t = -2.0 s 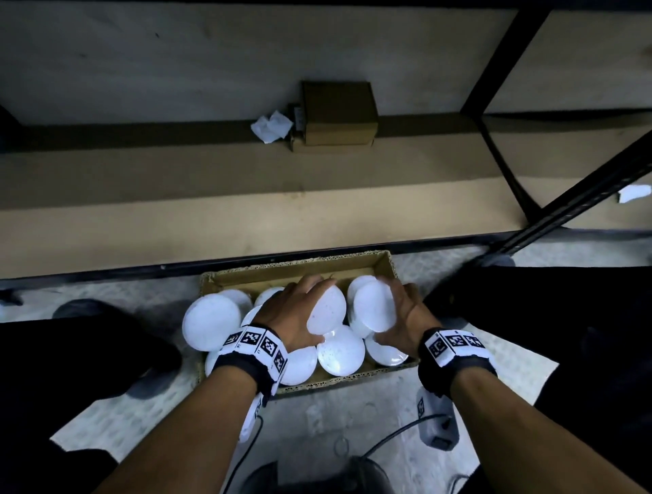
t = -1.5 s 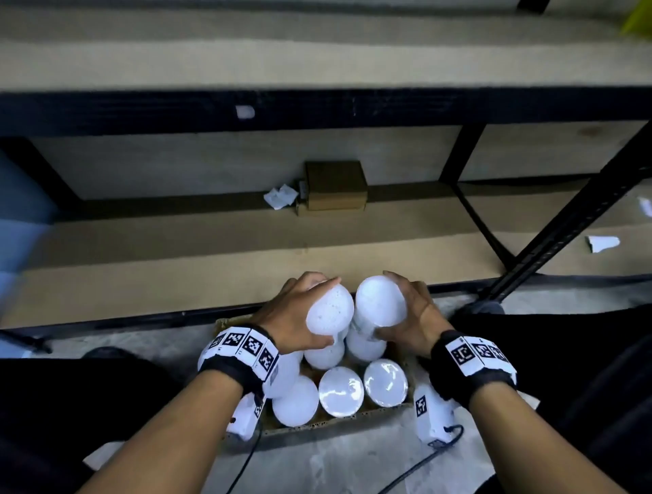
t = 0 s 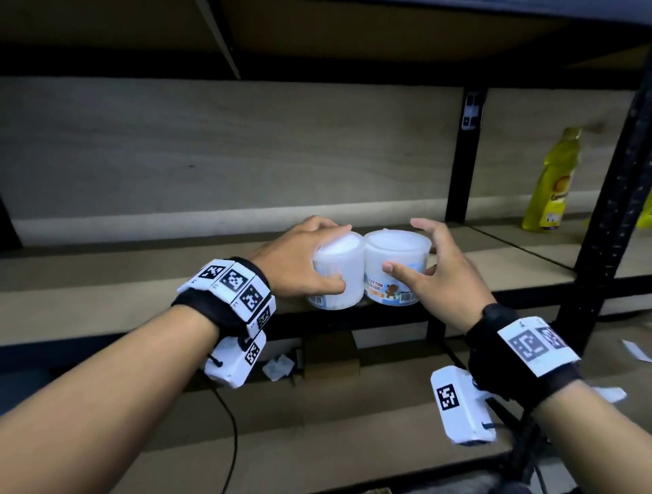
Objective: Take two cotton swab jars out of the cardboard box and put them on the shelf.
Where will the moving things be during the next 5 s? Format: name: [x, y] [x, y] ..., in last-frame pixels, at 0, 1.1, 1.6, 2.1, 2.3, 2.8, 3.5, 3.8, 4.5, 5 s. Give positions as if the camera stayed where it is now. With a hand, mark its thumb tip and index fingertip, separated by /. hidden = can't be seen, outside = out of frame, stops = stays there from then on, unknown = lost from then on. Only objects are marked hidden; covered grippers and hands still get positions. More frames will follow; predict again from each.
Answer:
white cotton swab jar: [338, 271] [333, 273] [332, 270] [337, 254] [338, 247] [338, 237] [341, 234] [340, 226] stops
white cotton swab jar: [395, 267] [384, 269] [383, 267] [381, 252] [381, 247] [377, 237] [373, 233] [378, 227] stops
left hand: [341, 282]/[349, 227] [331, 262]/[334, 251] [334, 254]/[339, 245] [336, 239]/[342, 232] [338, 234]/[342, 226] [339, 223]/[343, 215] [337, 245]/[345, 219] [337, 250]/[348, 230] [302, 409]/[322, 360] outside/[261, 462]
right hand: [385, 266]/[410, 221] [409, 257]/[379, 240] [399, 254]/[374, 244] [389, 240]/[371, 233] [385, 234]/[369, 226] [382, 219]/[363, 218] [383, 238]/[369, 213] [392, 249]/[385, 212] [394, 395]/[377, 328] outside/[288, 445]

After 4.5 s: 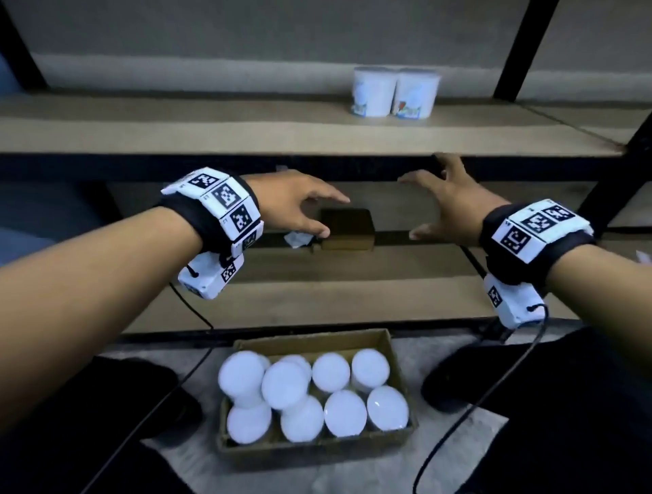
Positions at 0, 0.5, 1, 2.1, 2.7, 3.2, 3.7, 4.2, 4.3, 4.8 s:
white cotton swab jar: [242, 376] [242, 376] [244, 372] [249, 370] [247, 325] [248, 233] [249, 108] [259, 98] [262, 104] [264, 105]
white cotton swab jar: [285, 385] [285, 385] [278, 379] [287, 369] [293, 321] [310, 236] [323, 111] [320, 94] [320, 100] [323, 108]
left hand: [330, 233]/[349, 200] [276, 333]/[287, 289] [247, 405]/[261, 338] [249, 395]/[263, 345] [245, 347]/[266, 297] [249, 251]/[283, 196] [258, 121]/[290, 73] [268, 104]/[288, 63] [271, 108]/[289, 67] [270, 102]/[279, 81]
right hand: [411, 237]/[405, 180] [317, 337]/[310, 277] [285, 409]/[287, 336] [285, 397]/[293, 342] [293, 345]/[294, 291] [319, 257]/[314, 195] [329, 117]/[329, 80] [317, 86]/[320, 69] [318, 92]/[320, 78] [321, 96]/[317, 86]

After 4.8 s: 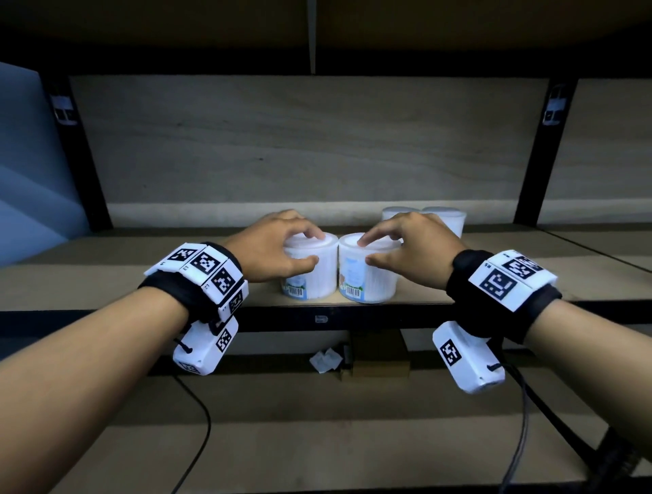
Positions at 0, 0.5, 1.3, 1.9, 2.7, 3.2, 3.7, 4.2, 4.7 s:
white cotton swab jar: [310, 266] [310, 265] [319, 244] [317, 233] [321, 230] [317, 222] stops
white cotton swab jar: [368, 268] [367, 267] [366, 244] [360, 233] stops
left hand: [314, 260]/[323, 239] [310, 253]/[326, 242] [317, 228]/[330, 224] [316, 217]/[328, 212] [317, 234]/[324, 205] [326, 249]/[327, 228] [352, 348]/[351, 342] outside/[389, 479] outside
right hand: [364, 256]/[359, 244] [378, 250]/[363, 248] [371, 233]/[361, 224] [364, 223]/[356, 216] [370, 220]/[361, 206] [406, 245]/[406, 232] [443, 346]/[451, 347] [432, 490]/[430, 465] outside

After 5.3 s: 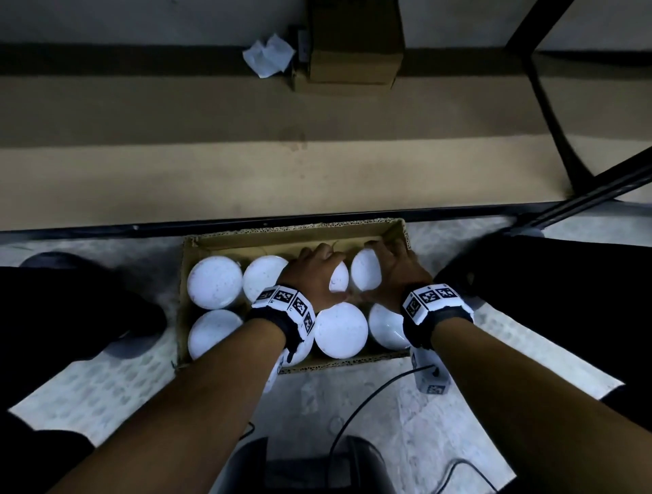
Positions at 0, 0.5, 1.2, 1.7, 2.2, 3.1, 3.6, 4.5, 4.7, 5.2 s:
white cotton swab jar: [335, 277] [335, 275] [337, 267] [331, 258] [233, 177] hidden hidden hidden hidden hidden
white cotton swab jar: [367, 270] [367, 270] [378, 264] [400, 248] [501, 162] hidden hidden hidden hidden hidden
left hand: [352, 295]/[345, 257] [349, 293]/[344, 254] [350, 291]/[346, 238] [352, 272]/[362, 205] [302, 202]/[340, 18] unknown
right hand: [354, 294]/[370, 243] [355, 291]/[373, 242] [367, 288]/[382, 228] [380, 252]/[400, 188] [403, 131]/[447, 23] unknown

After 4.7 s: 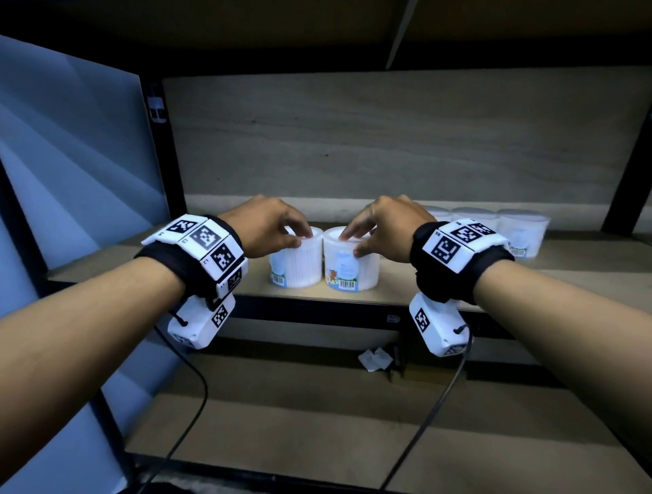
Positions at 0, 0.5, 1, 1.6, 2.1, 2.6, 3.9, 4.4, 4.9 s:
white cotton swab jar: [296, 258] [293, 249] [291, 239] [295, 230] [303, 227] stops
white cotton swab jar: [351, 260] [342, 248] [336, 237] [335, 229] [342, 227] stops
left hand: [299, 241]/[309, 236] [294, 232]/[305, 227] [291, 223]/[303, 218] [297, 215]/[305, 209] [304, 214]/[314, 208] [309, 225]/[319, 208] outside/[388, 477] outside outside
right hand: [354, 252]/[343, 235] [350, 240]/[337, 226] [341, 231]/[330, 220] [337, 222]/[329, 211] [344, 219]/[335, 209] [363, 216]/[353, 190] outside/[424, 491] outside outside

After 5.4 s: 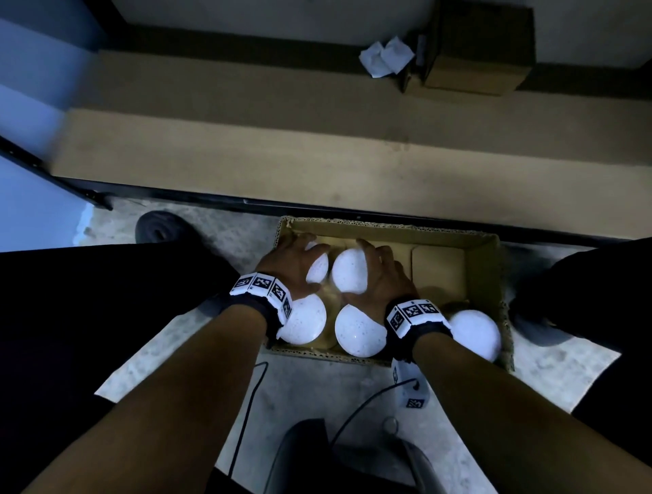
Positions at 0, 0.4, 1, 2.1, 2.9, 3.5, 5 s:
white cotton swab jar: [316, 265] [323, 264] [347, 270] hidden hidden hidden hidden
white cotton swab jar: [350, 271] [359, 271] [403, 271] hidden hidden hidden hidden
left hand: [319, 285]/[327, 242] [329, 285]/[337, 240] [350, 289]/[356, 224] unknown
right hand: [342, 296]/[359, 239] [348, 294]/[375, 233] [386, 283]/[420, 222] unknown

